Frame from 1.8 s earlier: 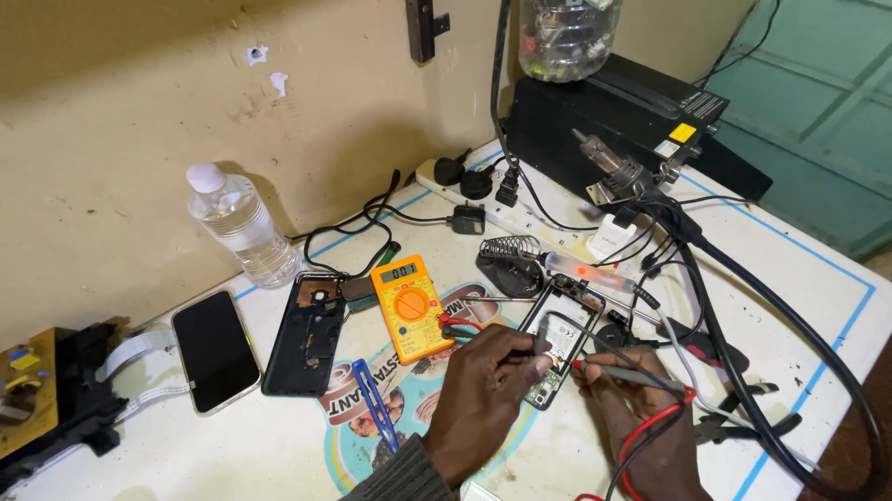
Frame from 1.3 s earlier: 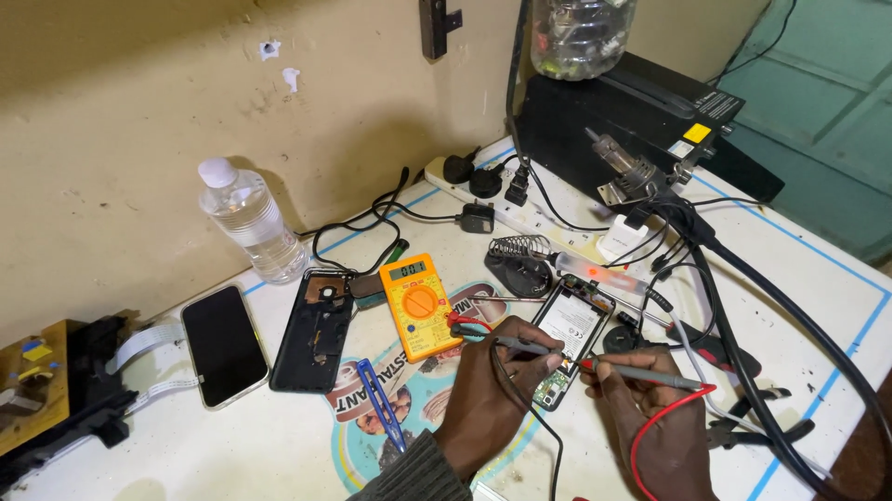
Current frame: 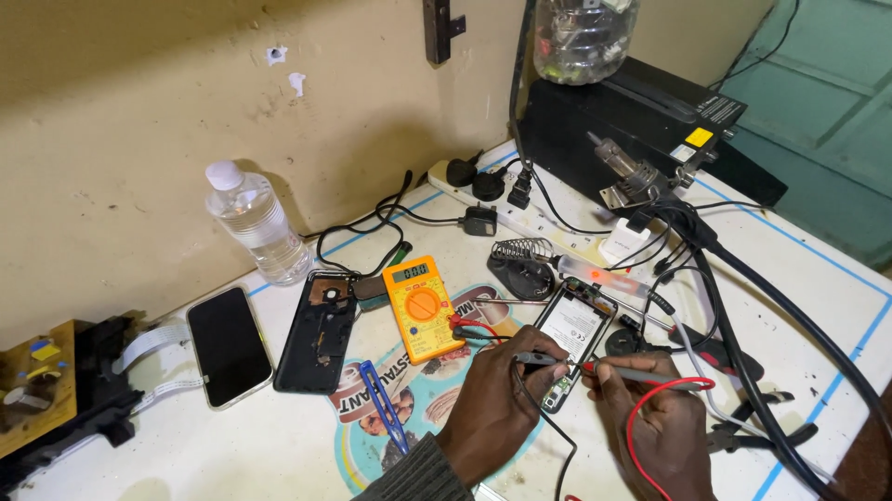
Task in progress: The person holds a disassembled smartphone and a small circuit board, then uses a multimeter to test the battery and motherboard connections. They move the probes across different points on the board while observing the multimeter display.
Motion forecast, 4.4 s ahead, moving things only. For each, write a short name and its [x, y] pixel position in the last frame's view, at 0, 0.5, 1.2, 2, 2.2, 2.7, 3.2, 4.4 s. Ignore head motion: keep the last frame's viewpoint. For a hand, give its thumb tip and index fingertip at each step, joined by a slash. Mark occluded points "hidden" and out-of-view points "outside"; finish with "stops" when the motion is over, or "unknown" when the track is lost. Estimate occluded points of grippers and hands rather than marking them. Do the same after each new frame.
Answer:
red multimeter probe: [641, 376] [641, 375] [641, 378] [642, 376] [641, 375] [641, 375] [654, 388] [583, 465]
black multimeter probe: [538, 359] [536, 359] [539, 358] [537, 356] [537, 356] [536, 356] [504, 345] hidden
left hand: [566, 358]/[564, 368] [564, 359]/[562, 369] [562, 360]/[563, 366] [568, 358]/[563, 366] [568, 360]/[562, 367] [567, 360]/[561, 366] [537, 345]/[538, 341] [553, 409]/[550, 359]
right hand: [603, 368]/[591, 378] [605, 366]/[592, 377] [603, 368]/[597, 372] [604, 365]/[601, 369] [603, 366]/[600, 369] [602, 366]/[598, 372] [615, 376]/[612, 371] [569, 384]/[575, 380]

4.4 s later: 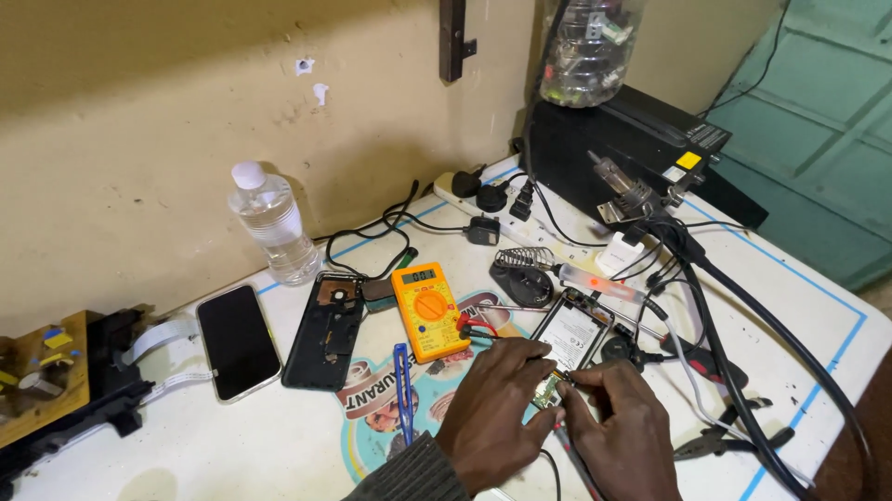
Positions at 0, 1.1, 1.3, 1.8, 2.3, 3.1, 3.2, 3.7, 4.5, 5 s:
disassembled smartphone with exposed battery: [567, 348] [569, 352] [567, 350] [561, 350] [573, 358] [567, 376] [567, 381] [607, 391] [376, 423] [361, 421]
red multimeter probe: [578, 462] [578, 462] [578, 462] [578, 462] [578, 462] [578, 462] [578, 462] [578, 462] [578, 462] [581, 419]
blue tweezers: [404, 392] [404, 392] [404, 392] [372, 419] [382, 427] stops
left hand: [557, 411]/[553, 364] [548, 391]/[543, 356] [559, 393]/[541, 338] [580, 384]/[530, 321] [582, 402]/[543, 328] [565, 427]/[526, 333] [567, 427]/[533, 334] [540, 398]/[527, 344] [334, 405]/[390, 354] [326, 386]/[391, 362]
right hand: [570, 390]/[575, 386] [671, 414]/[666, 399] [715, 361]/[711, 355] [634, 280]/[626, 277] [643, 350]/[640, 339] [650, 327]/[616, 333] [620, 345]/[600, 335] [657, 358]/[655, 335] [543, 397]/[535, 389] [564, 405]/[570, 374]

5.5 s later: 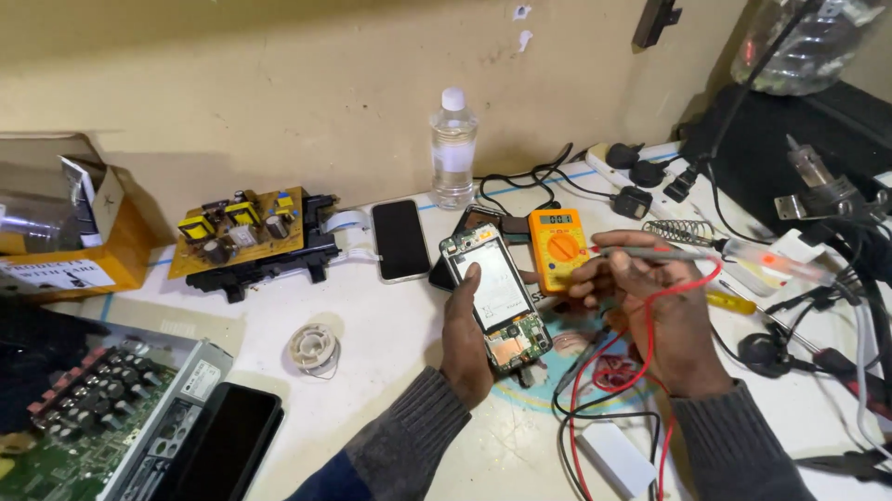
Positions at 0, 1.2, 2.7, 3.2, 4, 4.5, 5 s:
disassembled smartphone with exposed battery: [496, 301] [534, 278] [544, 270] [541, 270] [521, 278] [528, 279] [536, 287]
red multimeter probe: [649, 253] [720, 257] hidden hidden [629, 282] [627, 295] [640, 298]
left hand: [464, 273]/[484, 260] [505, 264]/[515, 257] [507, 249]/[532, 242] [489, 247]/[528, 250] [532, 273]/[538, 250] [538, 274]/[552, 257] [548, 283]/[558, 273]
right hand: [615, 259]/[598, 241] [697, 228]/[686, 220] unknown

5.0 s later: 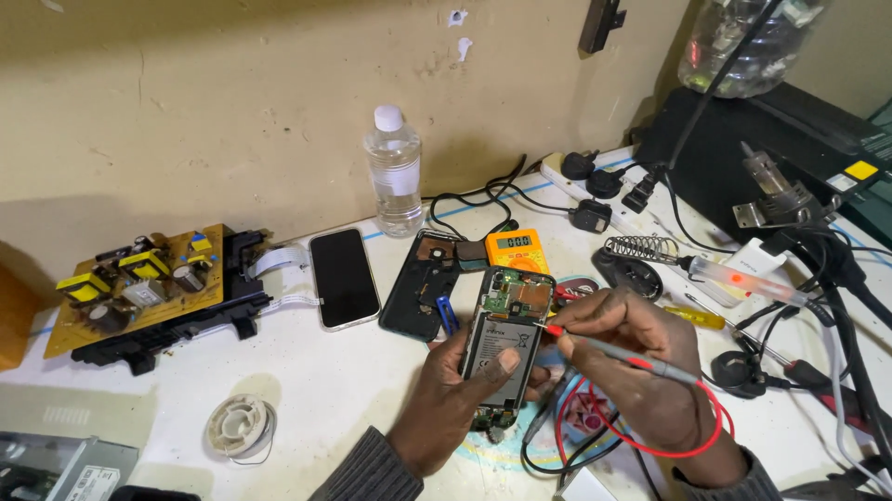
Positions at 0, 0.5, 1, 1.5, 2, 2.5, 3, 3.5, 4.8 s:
disassembled smartphone with exposed battery: [503, 351] [494, 347] [496, 361] [491, 359] [503, 363] [507, 366] [512, 369] [504, 364] [495, 361]
red multimeter probe: [620, 354] [561, 386] [606, 351] [553, 385] [630, 346] [608, 375] [603, 371] [611, 376] [620, 323]
left hand: [516, 350]/[527, 327] [509, 343]/[521, 311] [516, 352]/[519, 324] [509, 348]/[512, 310] [522, 361]/[535, 341] [520, 365]/[526, 332] [533, 375]/[542, 351] [523, 368]/[531, 346] [451, 317]/[536, 337]
right hand: [560, 344]/[569, 337] [533, 370]/[535, 348] [546, 351]/[558, 337] [535, 371]/[528, 358] [577, 330]/[581, 326] [541, 344]/[560, 335] [542, 340]/[554, 335] [540, 339]/[547, 325] [571, 323]/[571, 317]

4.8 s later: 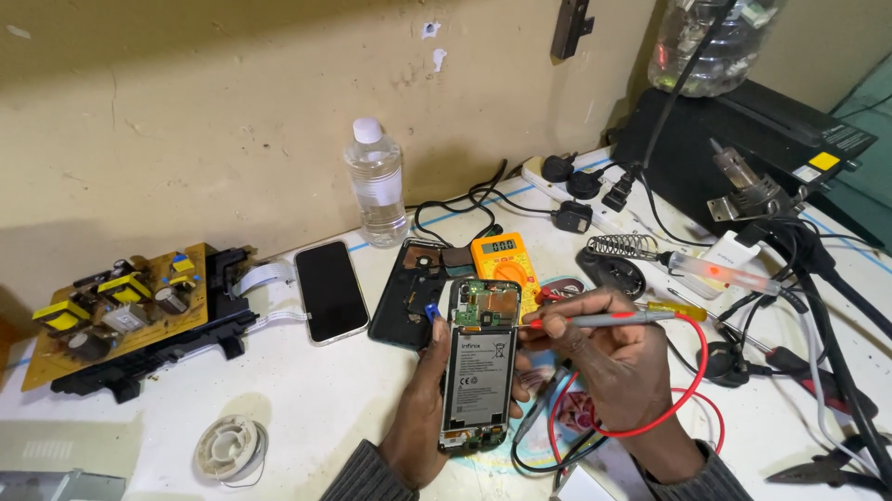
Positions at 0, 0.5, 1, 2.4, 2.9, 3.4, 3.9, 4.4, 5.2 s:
disassembled smartphone with exposed battery: [481, 365] [487, 374] [489, 370] [480, 395] [470, 388] [474, 393] [470, 390] stops
red multimeter probe: [599, 320] [549, 318] [569, 363] [587, 373] [552, 401] [567, 362] [541, 410] [563, 365] [552, 428]
left hand: [435, 323]/[520, 338] [467, 339]/[515, 343] [460, 331]/[516, 354] [475, 351]/[486, 342] [462, 339]/[468, 342] [458, 367]/[479, 363] [452, 347]/[457, 367] [456, 346]/[511, 366] [457, 350]/[507, 350]
right hand: [552, 323]/[553, 317] [519, 343]/[497, 332] [513, 337]/[513, 340] [532, 369]/[529, 359] [505, 377]/[495, 367] [515, 365]/[508, 347] [506, 390]/[492, 374] [513, 368]/[536, 359] [515, 400]/[505, 385]

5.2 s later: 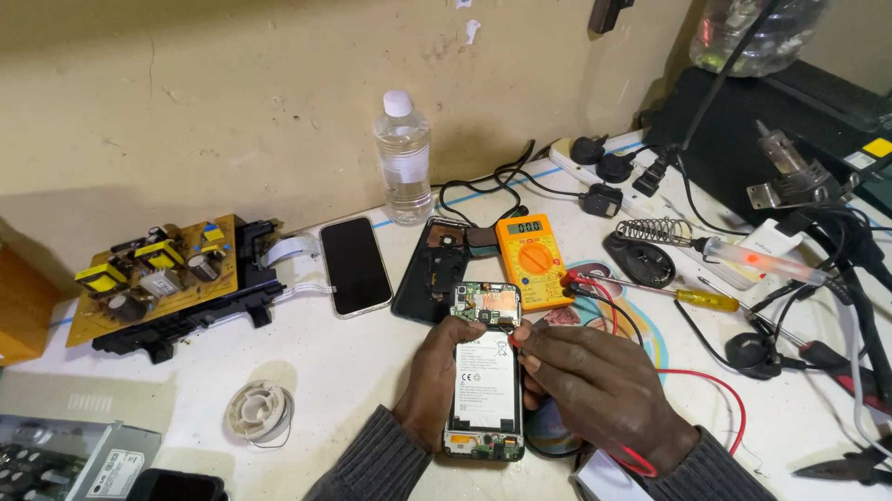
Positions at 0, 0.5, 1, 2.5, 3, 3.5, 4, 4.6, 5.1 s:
disassembled smartphone with exposed battery: [485, 370] [493, 366] [495, 369] [502, 380] [505, 387] [499, 390] [501, 391] [498, 375] [496, 369]
red multimeter probe: [574, 406] [583, 361] [578, 364] [587, 345] [577, 341] [568, 361] [576, 350] [637, 314] [604, 328]
left hand: [477, 327]/[528, 330] [472, 352]/[486, 333] [472, 352]/[491, 331] [501, 352]/[515, 346] [505, 390]/[524, 342] [506, 386]/[517, 338] [504, 393]/[523, 334] [506, 331]/[516, 326] [499, 315]/[511, 324]
right hand: [537, 378]/[528, 362] [532, 346]/[550, 348] [527, 351]/[542, 351] [534, 352]/[534, 303] [535, 347]/[530, 300] [528, 352]/[526, 317] [518, 341]/[527, 326] [594, 303]/[589, 284] [559, 330]/[559, 322]

